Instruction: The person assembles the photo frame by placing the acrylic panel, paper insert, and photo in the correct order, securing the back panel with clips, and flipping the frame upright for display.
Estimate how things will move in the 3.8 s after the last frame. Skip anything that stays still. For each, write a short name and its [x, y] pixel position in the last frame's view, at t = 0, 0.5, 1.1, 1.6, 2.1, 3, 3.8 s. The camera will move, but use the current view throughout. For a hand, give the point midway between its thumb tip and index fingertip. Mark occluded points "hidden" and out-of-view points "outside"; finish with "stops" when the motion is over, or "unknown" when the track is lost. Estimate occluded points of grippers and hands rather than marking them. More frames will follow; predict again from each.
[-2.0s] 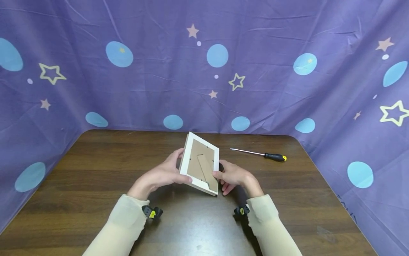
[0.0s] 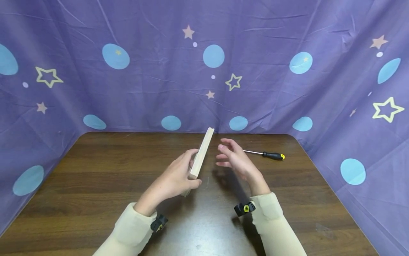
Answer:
white photo frame: [199, 158] [208, 161] [207, 167] [207, 170] stops
left hand: [195, 166] [205, 175] [212, 183] [206, 183] [196, 179] [190, 179] [189, 179]
right hand: [215, 143] [216, 143] [218, 150] [218, 153] [218, 154] [216, 160] [216, 161]

